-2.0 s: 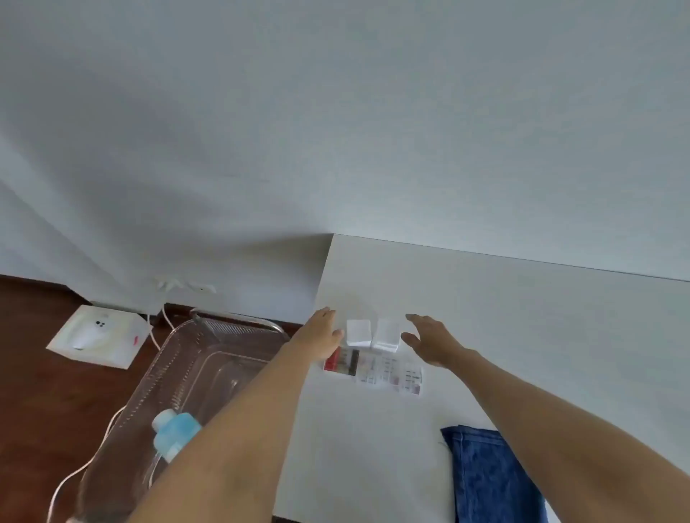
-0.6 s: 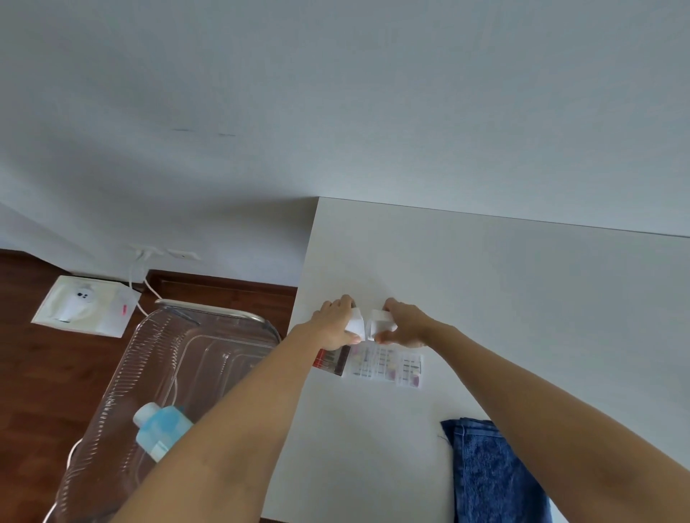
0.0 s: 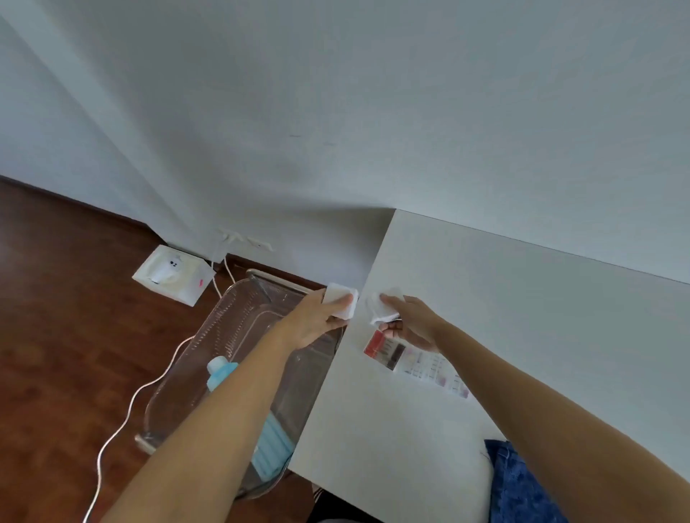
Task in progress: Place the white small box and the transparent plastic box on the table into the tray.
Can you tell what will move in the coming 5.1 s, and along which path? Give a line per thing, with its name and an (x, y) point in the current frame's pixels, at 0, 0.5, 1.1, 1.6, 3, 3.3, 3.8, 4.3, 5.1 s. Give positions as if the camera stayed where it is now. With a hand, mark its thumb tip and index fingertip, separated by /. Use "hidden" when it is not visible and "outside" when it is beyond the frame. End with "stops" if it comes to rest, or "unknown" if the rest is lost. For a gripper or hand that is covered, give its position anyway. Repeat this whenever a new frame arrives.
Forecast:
small white square box: (341, 300) (243, 320) (256, 317) stops
small white square box: (385, 306) (287, 331) (280, 319) stops
clear plastic box with red label: (384, 349) (384, 349) (384, 349) (384, 349) (384, 349) (384, 349) (386, 350) (364, 350) (290, 340)
small transparent plastic box: (413, 362) (413, 362) (413, 362) (413, 362) (413, 362) (413, 361) (412, 360) (402, 358) (309, 342)
left hand: (351, 299)/(354, 298) (245, 323)/(247, 323) (259, 320)/(256, 319) (258, 321)/(253, 325) (288, 308)/(282, 303) (365, 340)/(364, 324) (379, 365)/(384, 329) (358, 357)/(354, 344) (288, 347)/(287, 344)
right hand: (380, 298)/(375, 309) (290, 329)/(290, 332) (282, 320)/(285, 325) (284, 319)/(286, 325) (315, 348)/(313, 353) (408, 360)/(406, 357) (404, 380)/(421, 345) (391, 370)/(410, 348) (304, 340)/(315, 328)

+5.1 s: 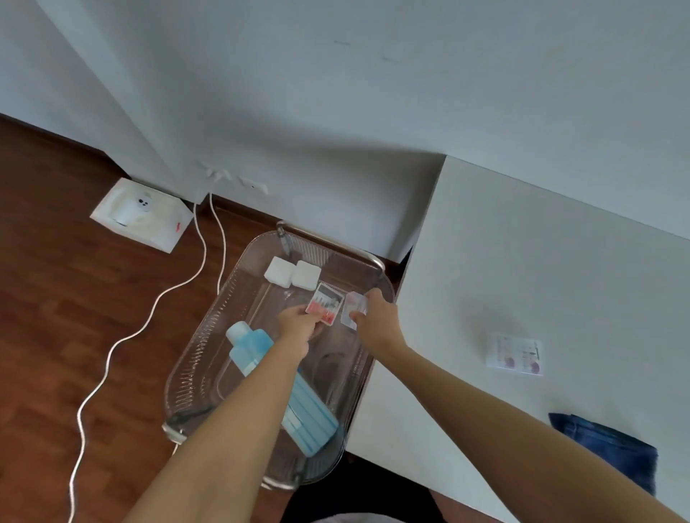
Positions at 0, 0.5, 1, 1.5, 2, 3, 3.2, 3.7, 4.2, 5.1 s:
small transparent plastic box: (353, 310) (348, 305) (347, 302) (343, 299) (345, 301) (345, 301) (345, 301) (345, 301) hidden hidden
small transparent plastic box: (505, 353) (505, 353) (505, 353) (505, 353) (505, 353) (501, 355) (501, 357) (436, 331) (308, 311) (325, 292)
small transparent plastic box: (529, 357) (529, 357) (529, 357) (529, 357) (529, 357) (531, 366) (533, 369) (468, 334) (350, 311) (347, 299)
left hand: (324, 313)/(320, 308) (324, 308)/(320, 305) (321, 302)/(317, 306) (330, 307)/(323, 309) (425, 307)/(416, 296) (507, 376)/(503, 334) (501, 379)/(500, 339) (446, 350)/(432, 333) (312, 322)/(302, 304) (319, 297)/(318, 296)
right hand: (353, 308)/(363, 295) (347, 312)/(371, 283) (347, 309)/(364, 285) (340, 309)/(354, 287) (445, 317)/(439, 312) (520, 385)/(538, 348) (519, 392)/(542, 358) (463, 352)/(471, 339) (356, 315)/(356, 310) (350, 308)/(358, 304)

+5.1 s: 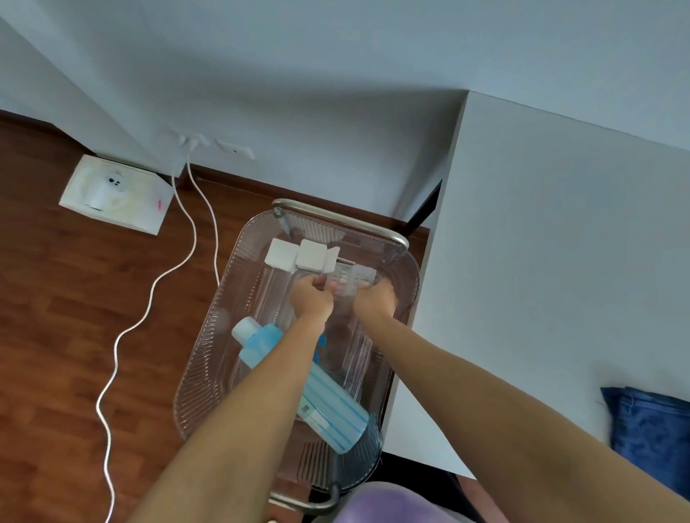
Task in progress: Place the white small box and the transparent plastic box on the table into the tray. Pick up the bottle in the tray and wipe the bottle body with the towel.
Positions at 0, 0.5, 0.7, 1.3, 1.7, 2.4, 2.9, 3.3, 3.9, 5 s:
light blue bottle with white cap: (316, 396) (316, 396) (316, 396) (316, 396) (316, 396) (305, 394) (292, 384) (283, 391) (310, 416) (313, 411)
left hand: (332, 281)/(329, 279) (339, 270)/(319, 268) (341, 261)/(324, 255) (295, 257)/(284, 259) (303, 266)/(290, 271) (247, 383)/(259, 376) (262, 364)/(272, 361) (247, 383)/(262, 374) (276, 418)/(274, 400) (619, 422)/(620, 391)
right hand: (367, 290)/(375, 283) (365, 287)/(379, 279) (366, 288)/(379, 278) (360, 295)/(362, 265) (356, 296)/(362, 263) (295, 326)/(306, 355) (304, 308)/(295, 340) (320, 319)/(285, 351) (358, 328)/(315, 376) (669, 422)/(656, 402)

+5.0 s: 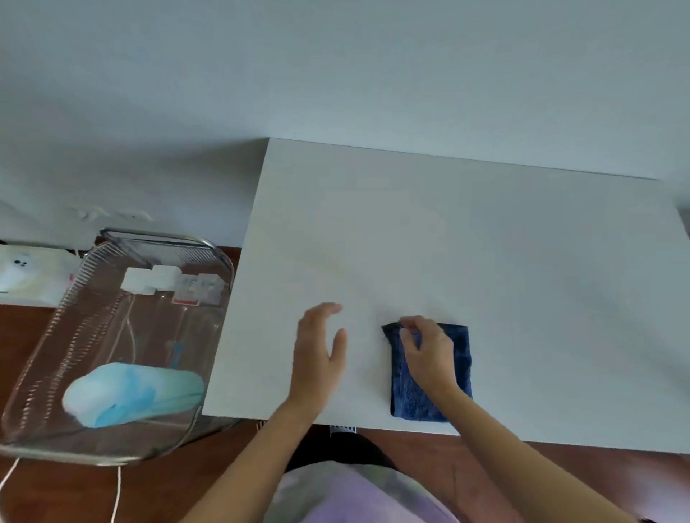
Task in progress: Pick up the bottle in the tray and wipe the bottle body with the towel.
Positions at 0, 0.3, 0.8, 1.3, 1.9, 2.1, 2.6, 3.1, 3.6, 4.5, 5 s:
light blue bottle with white cap: (135, 394) (135, 394) (135, 394) (135, 394) (135, 394) (131, 383) (147, 382) (148, 388) (145, 383) (82, 352) (76, 352)
dark blue towel: (428, 372) (430, 371) (405, 362) (249, 375) (147, 385) (137, 377) (168, 369) (153, 373) (144, 368) (80, 373) (87, 345)
left hand: (337, 328)/(337, 307) (414, 357)/(413, 318) (390, 363)/(387, 330) (146, 396)/(123, 344) (95, 380)/(114, 341) (98, 375)/(97, 344) (106, 381)/(82, 349) (86, 385)/(79, 363) (94, 375)/(84, 363) (16, 320)/(57, 338) (36, 321)/(73, 328)
right hand: (404, 332)/(399, 321) (443, 367)/(474, 347) (410, 347)/(402, 339) (240, 360)/(237, 357) (131, 358)/(126, 356) (112, 354)/(102, 351) (150, 336)/(143, 358) (65, 374)/(101, 372) (102, 348)/(107, 361) (63, 351)/(46, 339) (36, 353)/(77, 309)

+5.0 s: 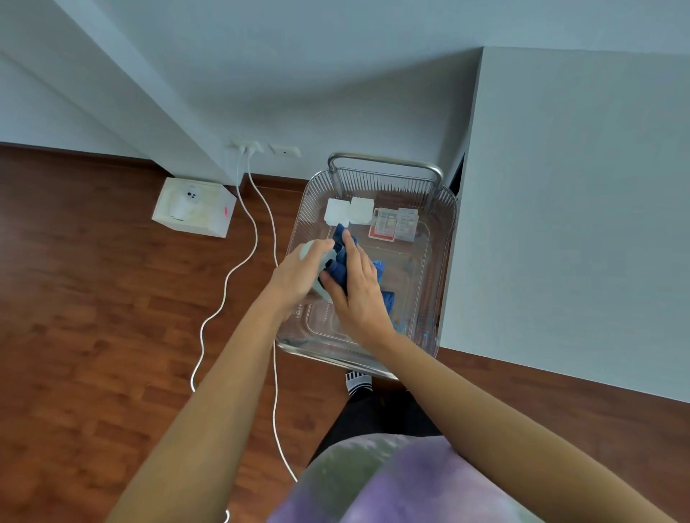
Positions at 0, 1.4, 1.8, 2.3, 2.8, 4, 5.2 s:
light blue bottle with white cap: (321, 275) (373, 296) (375, 298) (376, 305) (378, 308) (391, 309) (397, 312)
dark blue towel: (345, 269) (388, 278) (395, 281) (397, 268) (399, 278) (415, 281) (426, 283)
left hand: (330, 241)/(335, 251) (388, 310)/(368, 266) (389, 309)/(368, 266) (394, 313)/(367, 269) (397, 318)/(370, 276) (401, 322)/(377, 273) (420, 315)/(386, 274)
right hand: (324, 271)/(346, 233) (382, 274)/(374, 259) (380, 277)/(375, 256) (388, 256)/(384, 241) (398, 286)/(391, 276) (400, 308)/(403, 267) (420, 304)/(414, 281)

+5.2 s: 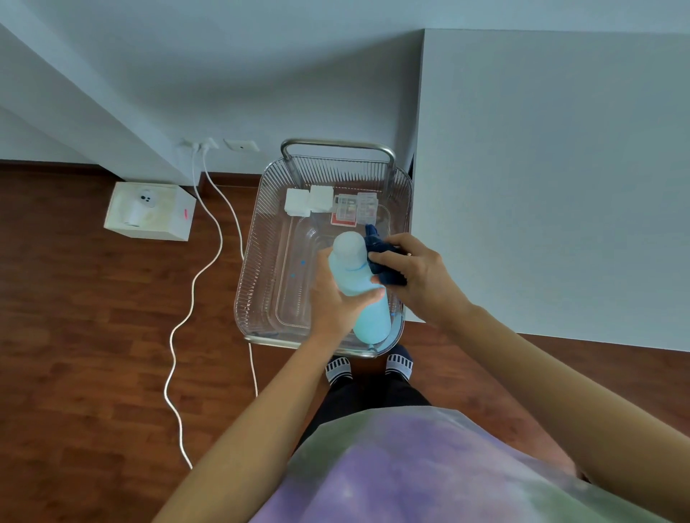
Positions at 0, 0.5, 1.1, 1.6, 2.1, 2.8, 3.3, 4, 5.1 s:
light blue bottle with white cap: (359, 290) (358, 289) (355, 285) (362, 285) (365, 287) (368, 291) (364, 292) (365, 288) (376, 289)
dark blue towel: (385, 259) (381, 258) (373, 262) (385, 262) (389, 265) (387, 262) (382, 259) (399, 275) (407, 266)
left hand: (383, 291)/(347, 254) (379, 287)/(343, 253) (371, 281)/(334, 248) (378, 284)/(353, 241) (387, 285)/(358, 240) (383, 282)/(351, 244) (379, 292)/(352, 245) (386, 289)/(360, 242) (396, 291)/(378, 244)
right hand: (381, 280)/(374, 259) (374, 277)/(369, 256) (363, 287)/(361, 259) (371, 270)/(375, 247) (374, 268)/(379, 250) (374, 278)/(379, 258) (371, 267)/(375, 260) (394, 257)/(392, 244) (398, 271)/(398, 264)

